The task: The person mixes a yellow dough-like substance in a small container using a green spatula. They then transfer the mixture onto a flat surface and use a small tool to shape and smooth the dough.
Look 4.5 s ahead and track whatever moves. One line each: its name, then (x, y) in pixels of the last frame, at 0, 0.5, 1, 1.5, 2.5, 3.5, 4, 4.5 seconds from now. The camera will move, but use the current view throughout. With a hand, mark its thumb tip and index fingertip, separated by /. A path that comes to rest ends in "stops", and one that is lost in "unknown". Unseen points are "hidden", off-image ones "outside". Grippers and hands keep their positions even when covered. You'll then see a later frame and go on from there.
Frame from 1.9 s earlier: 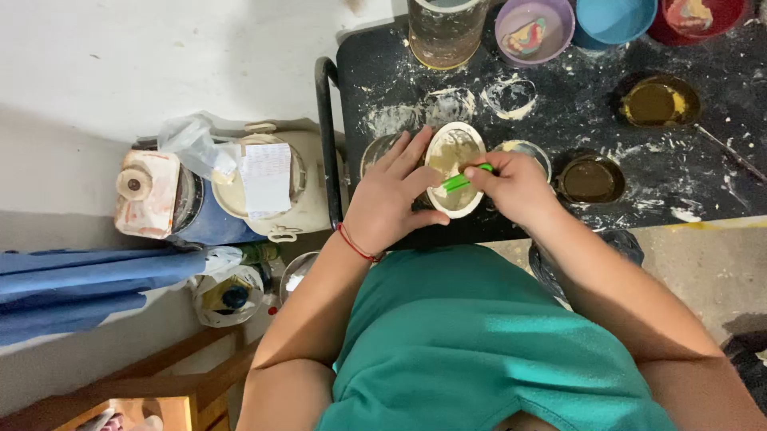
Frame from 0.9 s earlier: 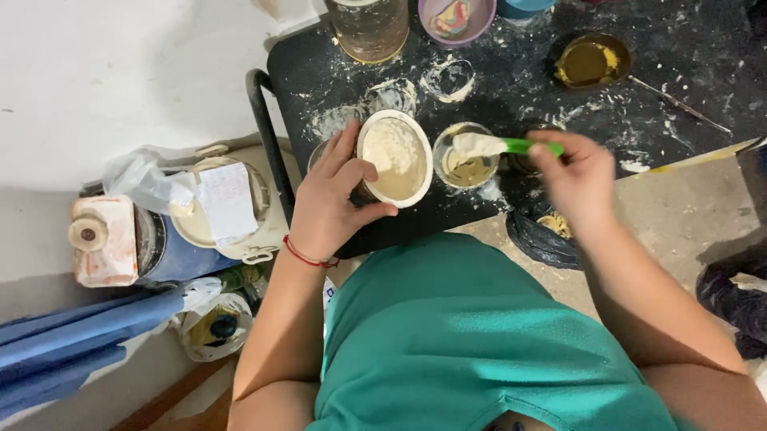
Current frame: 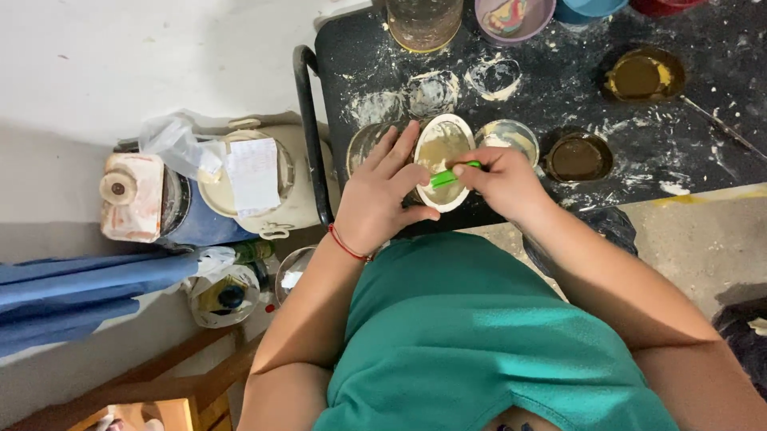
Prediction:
green spatula: (449, 176) (473, 166) (540, 152) (452, 152) (491, 157) (536, 160) (448, 176) (475, 163)
left hand: (449, 215)/(428, 176) (447, 215)/(426, 178) (435, 204)/(409, 169) (447, 212)/(423, 175) (457, 212)/(436, 172) (435, 205)/(412, 175) (448, 216)/(428, 180) (448, 215)/(425, 177)
right hand: (457, 169)/(455, 164) (494, 157)/(490, 149) (551, 168)/(552, 151) (464, 161)/(455, 152) (528, 149)/(523, 142) (554, 166)/(549, 155) (456, 171)/(451, 160) (495, 152)/(491, 144)

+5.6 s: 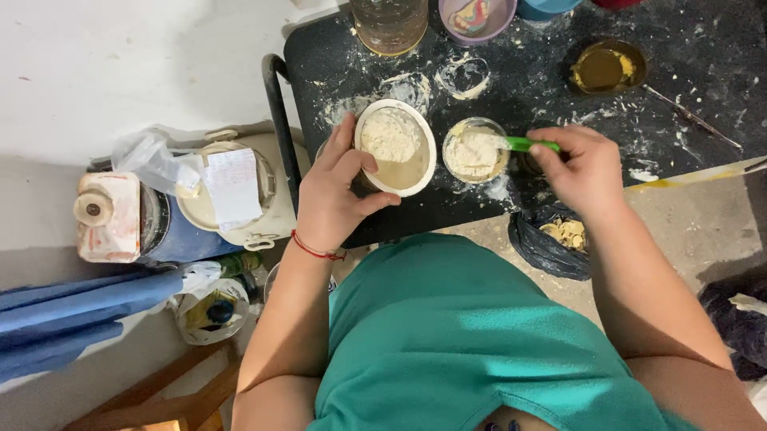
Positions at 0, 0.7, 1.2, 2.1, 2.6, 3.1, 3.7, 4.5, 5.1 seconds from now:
tall white-rimmed powder jar: (381, 151) (331, 86) (317, 41) stops
green spatula: (512, 144) (513, 155) (506, 168) (506, 168) (506, 168) (506, 168) (506, 168) (506, 168) (510, 147)
purple bowl: (477, 13) (477, 13) (477, 13) (536, 101) (531, 117) (534, 116) (540, 103) (477, 4) (477, 12)
left hand: (402, 197)/(371, 166) (341, 115)/(309, 105) (341, 79)/(304, 49) (455, 164)/(441, 132) (450, 204)/(435, 162) (448, 206)/(435, 166) (450, 205)/(435, 168) (411, 205)/(409, 184) (482, 189)/(468, 109)
right hand: (532, 145)/(530, 137) (524, 135)/(521, 144) (503, 68)/(515, 22) (550, 150)/(560, 131) (550, 159)/(555, 141) (552, 158)/(561, 144) (548, 150)/(563, 133) (511, 76)/(509, 20) (504, 152)/(498, 138)

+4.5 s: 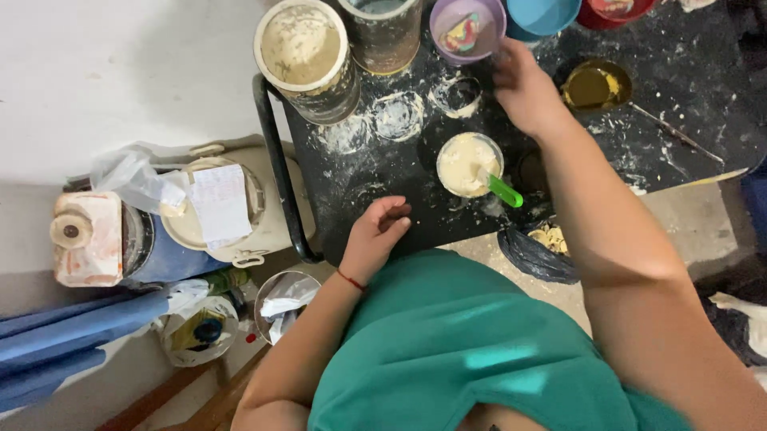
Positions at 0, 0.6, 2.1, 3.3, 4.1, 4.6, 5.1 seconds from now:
green spatula: (499, 187) (503, 164) (508, 165) (498, 175) (494, 177) (499, 185) (499, 185)
purple bowl: (467, 26) (467, 35) (467, 35) (467, 35) (467, 35) (465, 26) (518, 94)
left hand: (406, 223)/(403, 202) (476, 206)/(461, 127) (478, 195)/(464, 139) (480, 198)/(463, 137) (478, 195)/(463, 135) (441, 231)/(423, 171) (432, 258)/(424, 213)
right hand: (501, 95)/(498, 41) (498, 170)/(491, 157) (491, 170)/(485, 168) (481, 185)/(479, 177) (481, 180)/(467, 175) (469, 63)/(478, 55) (525, 135)/(544, 124)

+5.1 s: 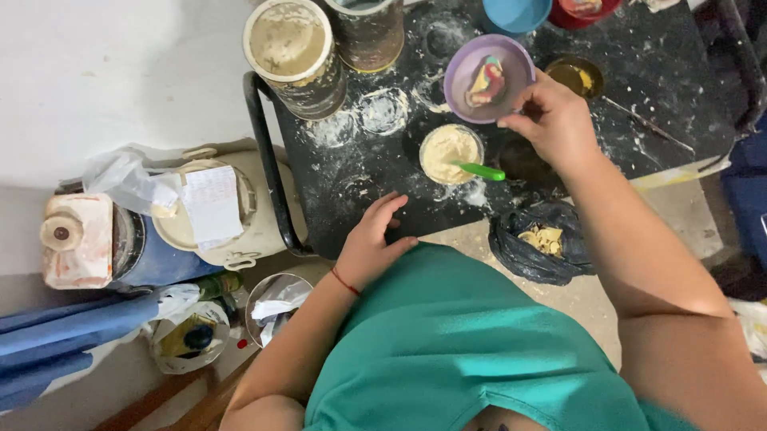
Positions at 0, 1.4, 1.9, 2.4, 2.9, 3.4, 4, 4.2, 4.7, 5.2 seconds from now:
green spatula: (477, 169) (477, 169) (477, 169) (477, 169) (473, 173) (478, 164) (485, 161) (477, 145) (487, 145) (492, 147)
small clear mixing cup: (452, 154) (452, 154) (452, 154) (452, 154) (448, 154) (452, 152) (452, 152) (451, 150) (448, 155) (493, 180)
purple bowl: (489, 79) (493, 113) (489, 67) (448, 29) stops
left hand: (414, 242)/(406, 199) (431, 246)/(430, 210) (423, 239)/(418, 205) (385, 240)/(378, 209) (447, 193)/(428, 122) (456, 186)/(437, 119) (455, 180)/(437, 121) (453, 174)/(440, 126) (452, 190)/(430, 124) (473, 162)/(484, 139)
right hand: (500, 123)/(517, 111) (512, 149)/(523, 137) (498, 101)/(513, 93) (450, 63)/(476, 55) (462, 178)/(454, 161) (464, 170)/(455, 163) (467, 166)/(466, 159) (461, 151)/(462, 146) (495, 141)/(493, 131) (511, 130)/(516, 133)

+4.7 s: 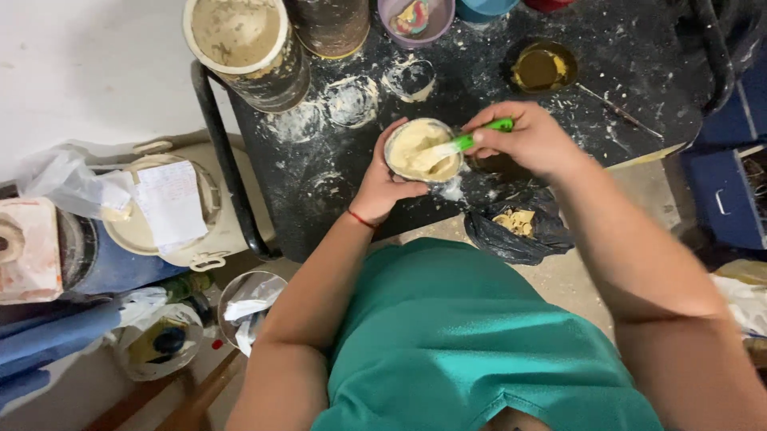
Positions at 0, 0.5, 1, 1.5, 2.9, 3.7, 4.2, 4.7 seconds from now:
green spatula: (464, 141) (470, 146) (468, 109) (473, 138) (537, 134) (571, 138) (550, 154) (522, 137)
small clear mixing cup: (423, 151) (471, 177) (458, 140) (460, 141) (493, 145) (482, 142) (478, 140) (525, 166)
left hand: (429, 190)/(403, 118) (450, 162)/(460, 135) (430, 137)/(444, 103) (409, 123)/(442, 101) (452, 124)/(480, 107) (445, 121)/(477, 114) (441, 120)/(462, 113) (491, 126)/(529, 133)
right hand: (473, 137)/(470, 126) (489, 128)/(494, 131) (519, 103)/(500, 95) (477, 140)/(506, 141) (557, 128)/(557, 118) (620, 143)/(604, 127) (577, 159)/(575, 169) (533, 117)/(534, 116)

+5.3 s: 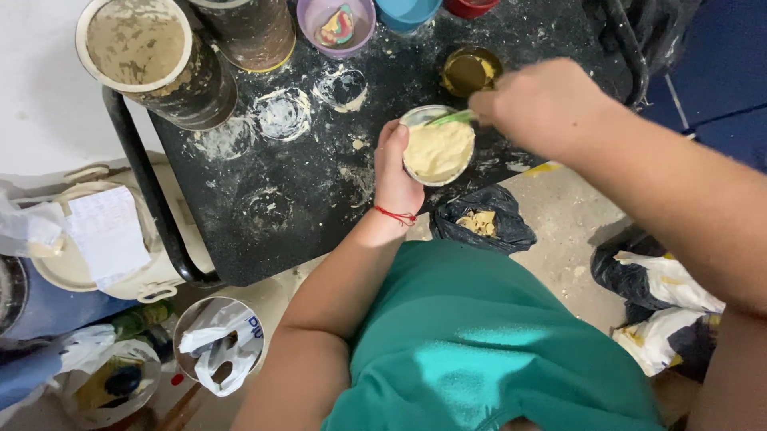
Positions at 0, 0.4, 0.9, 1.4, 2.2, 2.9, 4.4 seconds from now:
green spatula: (455, 117) (447, 155) (442, 164) (437, 161) (442, 160) (443, 136) (437, 128)
left hand: (405, 132)/(409, 124) (392, 128)/(388, 104) (386, 134)/(400, 110) (386, 134)/(404, 109) (389, 134)/(408, 110) (397, 135)/(414, 113) (388, 123)/(408, 102)
right hand: (502, 125)/(496, 118) (453, 156)/(485, 160) (467, 157)/(481, 168) (462, 159)/(478, 163) (460, 153)/(474, 154) (472, 124)/(476, 138) (458, 122)/(472, 132)

